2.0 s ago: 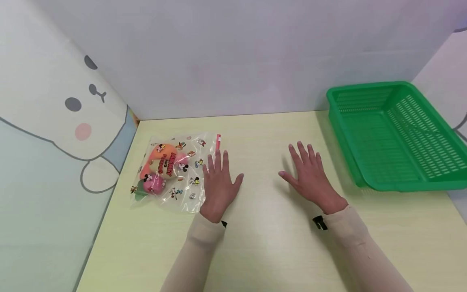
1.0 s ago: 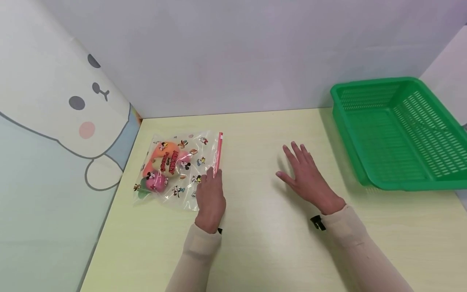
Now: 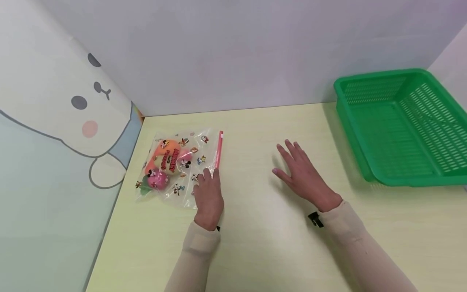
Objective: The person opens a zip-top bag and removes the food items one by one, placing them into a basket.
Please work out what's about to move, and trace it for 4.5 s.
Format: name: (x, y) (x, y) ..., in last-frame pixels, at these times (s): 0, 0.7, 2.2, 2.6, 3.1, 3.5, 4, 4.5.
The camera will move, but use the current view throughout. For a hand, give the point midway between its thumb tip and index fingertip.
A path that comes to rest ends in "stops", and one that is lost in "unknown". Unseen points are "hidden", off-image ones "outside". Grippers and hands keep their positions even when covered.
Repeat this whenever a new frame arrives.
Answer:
clear cartoon-print zip-top bag: (182, 168) (180, 168) (201, 164) (213, 166) (225, 171) (230, 172) (237, 166) (243, 160)
small red toy fruit: (185, 157) (185, 157) (204, 158) (214, 162) (227, 165) (232, 167) (241, 163) (249, 156)
left hand: (216, 181) (213, 183) (232, 179) (242, 183) (256, 191) (262, 194) (261, 188) (257, 178)

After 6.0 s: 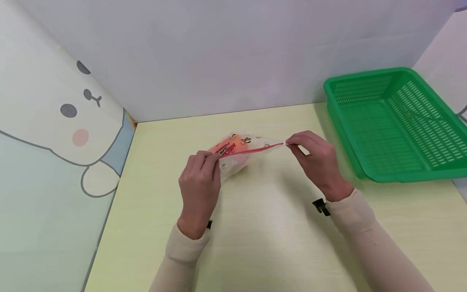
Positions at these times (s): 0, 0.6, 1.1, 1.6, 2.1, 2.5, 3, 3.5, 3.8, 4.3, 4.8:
clear cartoon-print zip-top bag: (236, 152) (223, 158) (218, 163) (217, 163) (219, 162) (221, 161) (222, 160) (226, 156) (230, 154) (234, 155) (238, 155)
left hand: (218, 159) (253, 157) (273, 155) (271, 156) (268, 156) (264, 157) (257, 156) (252, 158) (248, 158) (241, 159) (236, 159)
right hand: (290, 144) (284, 149) (277, 161) (276, 162) (276, 164) (277, 162) (278, 162) (283, 159) (287, 159) (291, 157) (294, 157)

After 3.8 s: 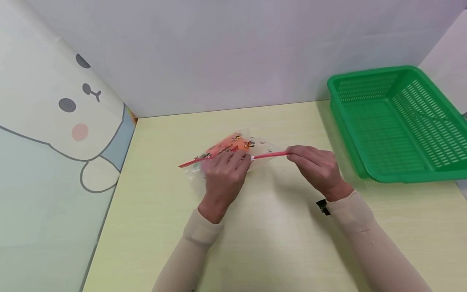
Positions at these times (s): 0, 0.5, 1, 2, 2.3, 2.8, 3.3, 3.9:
clear cartoon-print zip-top bag: (231, 152) (236, 153) (240, 153) (243, 154) (245, 154) (247, 154) (250, 155) (252, 154)
left hand: (250, 157) (243, 157) (237, 158) (227, 162) (224, 162) (219, 161) (215, 161) (210, 160)
right hand: (290, 158) (294, 156) (297, 156) (302, 154) (305, 152) (309, 148) (314, 145) (317, 142)

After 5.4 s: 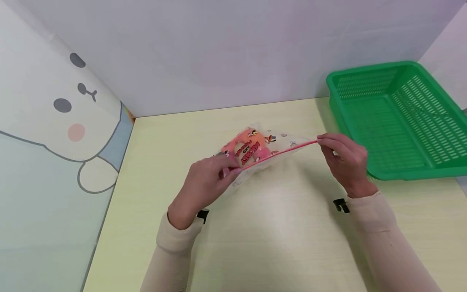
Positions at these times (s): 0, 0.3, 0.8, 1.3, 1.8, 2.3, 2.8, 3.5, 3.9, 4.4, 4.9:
small red toy fruit: (263, 152) (264, 153) (262, 153) (262, 151) (262, 151) (261, 151) (258, 152) (260, 151) (261, 152) (257, 145) (257, 145)
left hand: (240, 173) (242, 176) (245, 186) (249, 188) (249, 192) (247, 192) (252, 200) (256, 185) (258, 185) stops
right hand: (323, 142) (324, 142) (325, 141) (325, 143) (324, 141) (324, 143) (321, 142) (323, 140) (323, 143) (308, 156) (277, 190)

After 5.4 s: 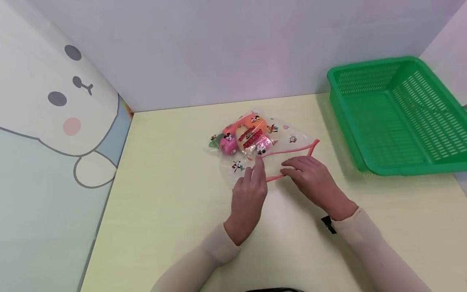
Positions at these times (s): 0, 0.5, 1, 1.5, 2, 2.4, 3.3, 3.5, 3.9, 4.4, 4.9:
clear cartoon-print zip-top bag: (258, 147) (259, 144) (259, 144) (259, 144) (260, 143) (260, 144) (259, 145) (259, 145) (259, 145) (257, 140) (255, 138)
small red toy fruit: (264, 144) (264, 144) (264, 144) (264, 144) hidden hidden hidden hidden hidden hidden (276, 150)
left hand: (263, 173) (265, 171) (268, 170) (269, 171) (270, 173) (272, 175) (273, 177) (272, 178) (272, 177) (269, 170) (267, 169)
right hand: (286, 176) (276, 169) (268, 160) (266, 154) (261, 152) (264, 150) (258, 143) (255, 149) (259, 150) (267, 155) (274, 164)

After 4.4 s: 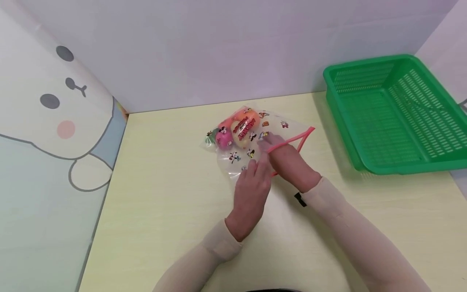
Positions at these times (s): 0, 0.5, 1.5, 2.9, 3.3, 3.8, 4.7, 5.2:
small red toy fruit: hidden (274, 151) (291, 160) (347, 146) (364, 142) (383, 140) (387, 145) (380, 149)
right hand: (265, 155) (272, 164) (287, 173) (341, 156) (356, 150) (378, 146) (385, 147) (376, 149)

